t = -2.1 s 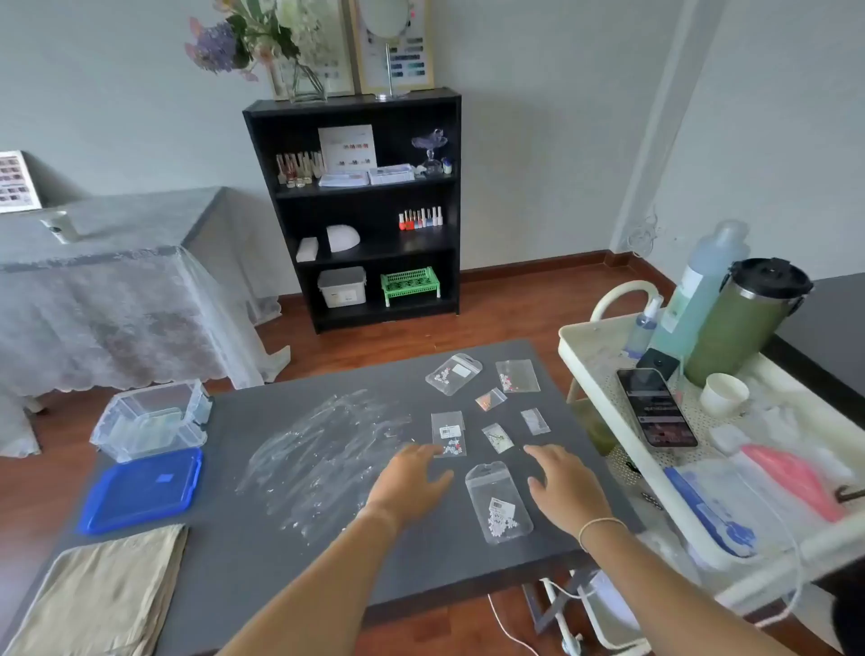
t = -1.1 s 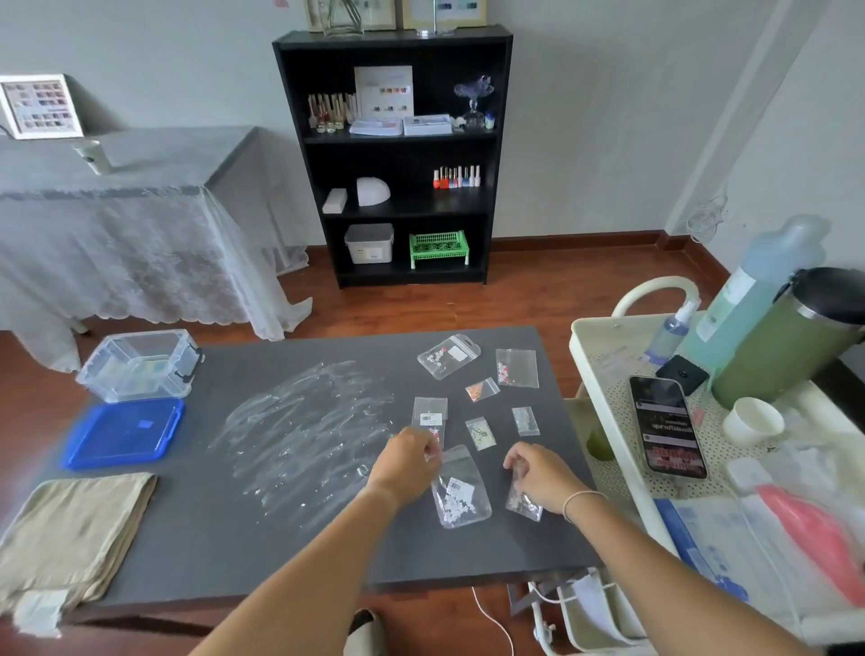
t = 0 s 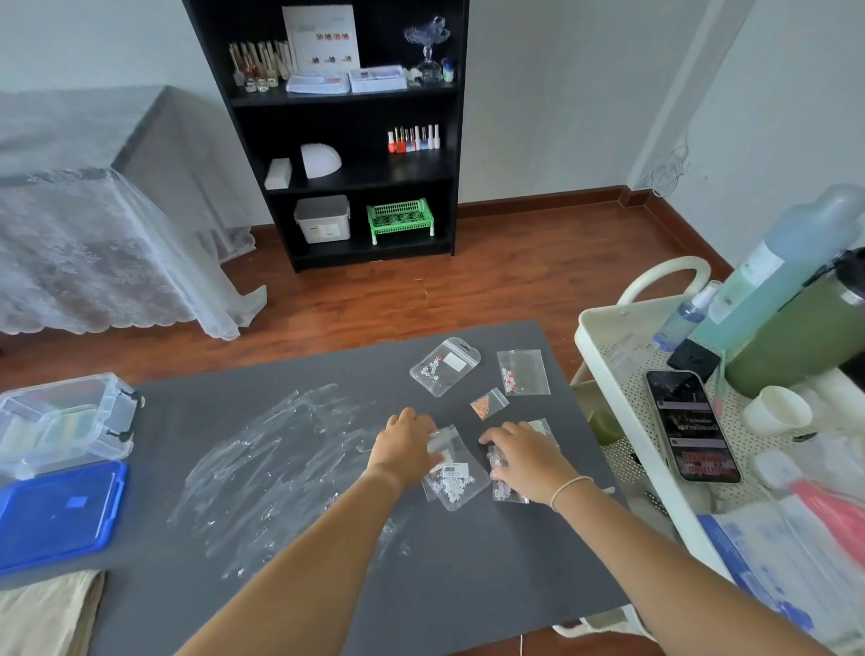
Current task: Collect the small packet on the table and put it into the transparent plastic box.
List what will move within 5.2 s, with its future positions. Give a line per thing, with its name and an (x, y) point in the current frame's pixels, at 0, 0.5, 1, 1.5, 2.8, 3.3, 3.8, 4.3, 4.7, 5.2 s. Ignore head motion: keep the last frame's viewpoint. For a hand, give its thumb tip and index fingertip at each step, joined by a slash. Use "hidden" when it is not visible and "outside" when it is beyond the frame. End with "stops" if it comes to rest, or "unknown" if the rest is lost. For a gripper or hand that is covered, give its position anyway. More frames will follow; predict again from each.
large clear pouch of white beads: (454, 471) (434, 452) (228, 429) (1, 402) hidden hidden hidden hidden hidden hidden
small packet of dark beads: (506, 479) (503, 475) (335, 438) (91, 407) hidden hidden hidden hidden hidden hidden
tiny packet of bluish charms: (542, 430) (542, 430) (542, 430) (542, 430) (542, 430) (542, 430) (542, 430) (542, 430) (530, 434) (493, 413)
left hand: (439, 451)/(432, 428) (423, 440)/(425, 427) (202, 428)/(198, 416) outside outside outside (194, 373)/(203, 345) (417, 383)/(422, 360) (445, 377)/(440, 363) (431, 395)/(422, 374)
right hand: (491, 465)/(480, 435) (507, 447)/(492, 453) (354, 416)/(343, 424) (117, 389)/(104, 393) (76, 404)/(90, 417) (71, 398)/(82, 397) (279, 382)/(284, 382) (520, 422)/(527, 402) (539, 436)/(530, 408) (501, 415)/(495, 422)

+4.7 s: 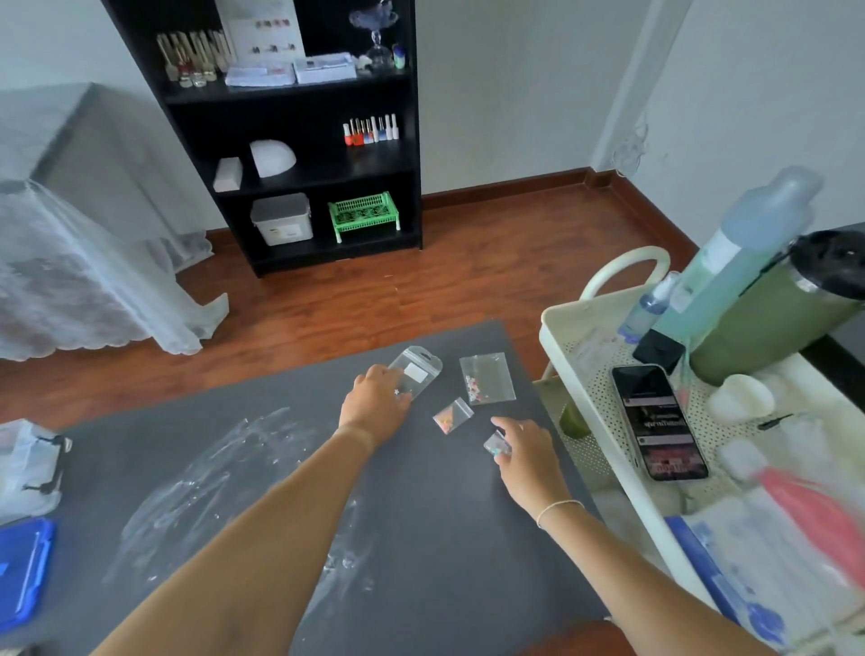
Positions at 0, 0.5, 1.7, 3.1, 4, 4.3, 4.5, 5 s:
clear hang-tab pouch with label: (414, 372) (398, 385) (396, 390) (314, 399) outside outside hidden hidden
tiny packet of bluish charms: (497, 444) (457, 425) (487, 391) (395, 410) outside outside hidden hidden
tiny packet of orange charms: (453, 415) (441, 418) (479, 390) (390, 408) hidden hidden hidden hidden
square packet of pink charms: (487, 377) (487, 377) (477, 379) (387, 399) (4, 408) outside outside hidden
left hand: (404, 392)/(400, 376) (391, 411)/(381, 389) (390, 404)/(379, 395) (285, 419)/(286, 411) outside outside outside outside
right hand: (506, 446)/(496, 416) (465, 427)/(459, 436) (487, 377)/(479, 371) (393, 400)/(397, 401) outside outside outside outside

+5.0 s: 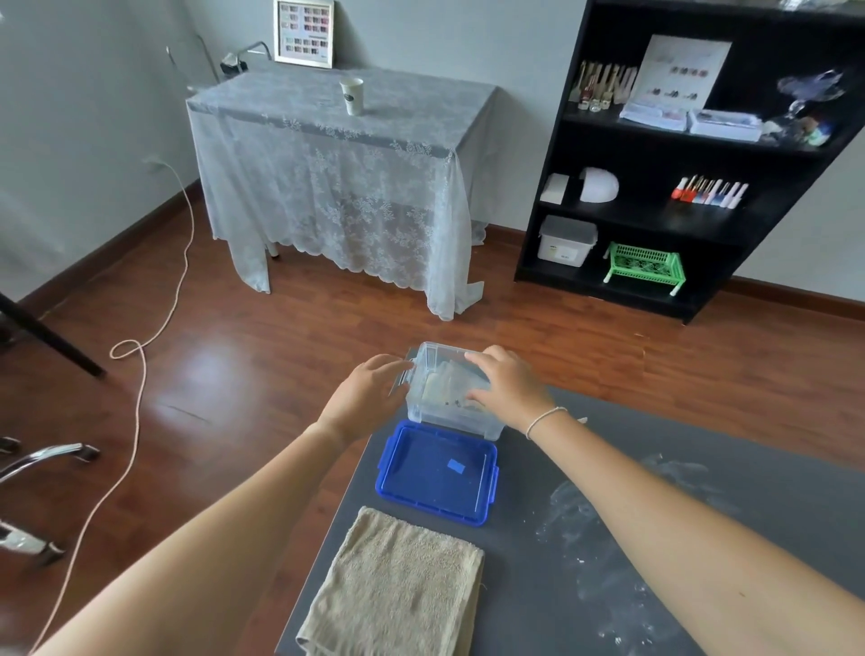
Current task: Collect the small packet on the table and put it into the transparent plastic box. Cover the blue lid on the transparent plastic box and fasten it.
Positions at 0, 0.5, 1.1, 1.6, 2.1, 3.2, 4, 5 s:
blue plastic lid: (438, 472) (438, 472) (437, 473) (443, 470) (456, 425) (467, 383) stops
left hand: (407, 383)/(413, 363) (381, 435)/(387, 416) (394, 510)/(397, 453) (399, 493)/(395, 471) (430, 439)/(428, 421) (440, 419)/(454, 332) (441, 416)/(449, 346) (440, 418)/(466, 350)
right hand: (467, 392)/(468, 351) (499, 466)/(499, 451) (481, 528)/(488, 511) (484, 508)/(491, 514) (503, 439)/(507, 439) (515, 361)/(512, 355) (480, 425)/(497, 358) (483, 430)/(508, 361)

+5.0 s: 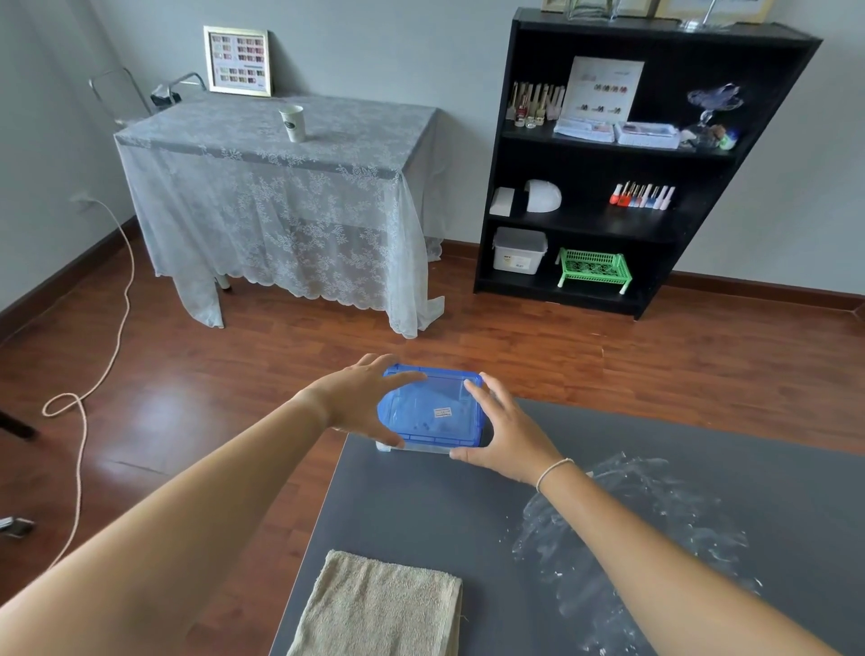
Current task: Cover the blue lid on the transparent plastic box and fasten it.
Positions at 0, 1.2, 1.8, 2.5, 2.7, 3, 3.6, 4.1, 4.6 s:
left hand: (403, 445)/(425, 371) (397, 427)/(402, 388) (378, 419)/(377, 397) (400, 435)/(387, 410) (405, 437)/(386, 409) (404, 437)/(385, 411) (403, 439)/(385, 413) (396, 429)/(383, 401) (373, 461)/(358, 424)
right hand: (449, 452)/(468, 378) (458, 442)/(458, 402) (464, 430)/(475, 400) (467, 429)/(478, 395) (465, 432)/(478, 396) (465, 430)/(479, 395) (464, 432)/(478, 398) (459, 439)/(473, 404) (454, 495)/(466, 460)

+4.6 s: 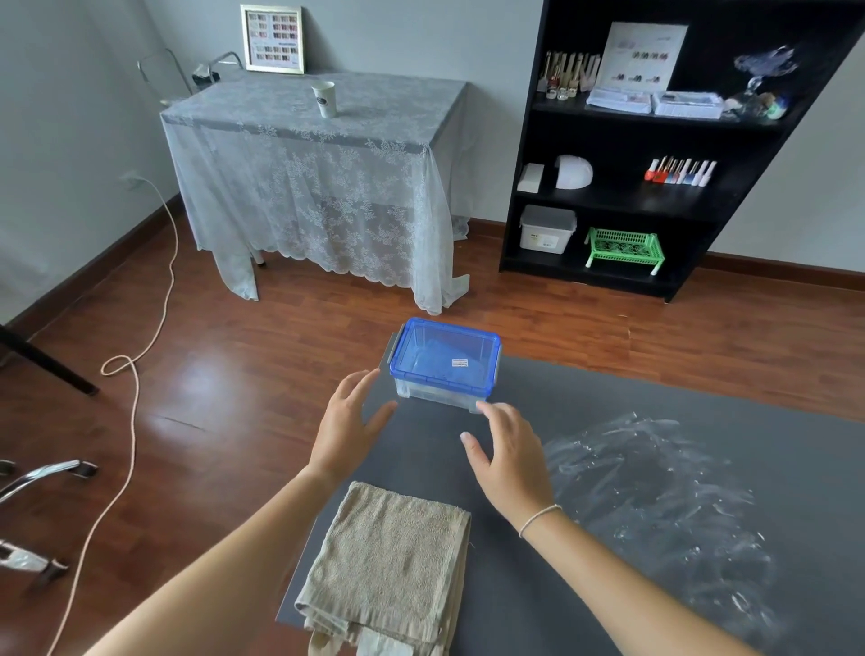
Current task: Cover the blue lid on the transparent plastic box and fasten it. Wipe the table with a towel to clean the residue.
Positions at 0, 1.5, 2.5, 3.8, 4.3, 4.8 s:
beige folded towel: (388, 568) (784, 604) (731, 518) (694, 475) (691, 536) (667, 583)
left hand: (393, 405)/(381, 373) (733, 522)/(740, 532) (475, 477)/(472, 453) (420, 494)/(417, 458) (393, 505)/(398, 468) (390, 506)/(400, 469)
right hand: (466, 437)/(479, 407) outside (671, 476)/(736, 457) (653, 438)/(661, 411) (640, 499)/(658, 460) (616, 560)/(615, 503)

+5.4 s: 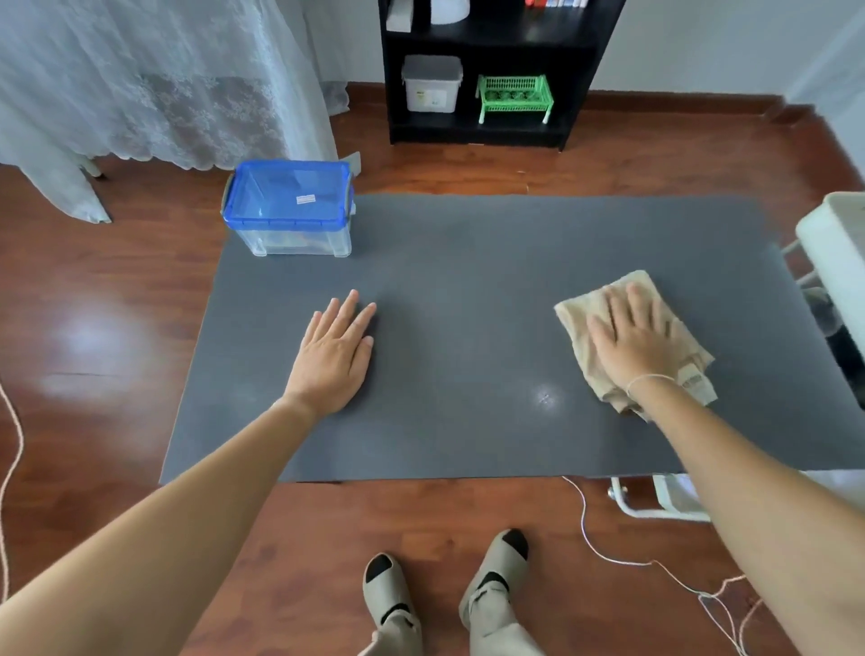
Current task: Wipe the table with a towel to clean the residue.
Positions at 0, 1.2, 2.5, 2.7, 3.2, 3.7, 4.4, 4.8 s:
beige folded towel: (634, 344) (603, 295) (632, 272) (679, 242) (739, 247) (747, 343) (811, 420) (446, 424)
left hand: (363, 335)/(368, 302) (424, 319)/(419, 286) (497, 289)/(483, 261) (496, 289)/(482, 261) (496, 291)/(484, 261) (486, 295)/(482, 261) (351, 359)/(350, 324) (277, 393)/(276, 355)
right hand: (592, 313)/(607, 283) (550, 289)/(567, 252) (601, 271)/(585, 247) (644, 226)/(652, 199) (687, 235)/(701, 210) (695, 335)/(698, 298) (775, 385)/(791, 361) (397, 445)/(385, 406)

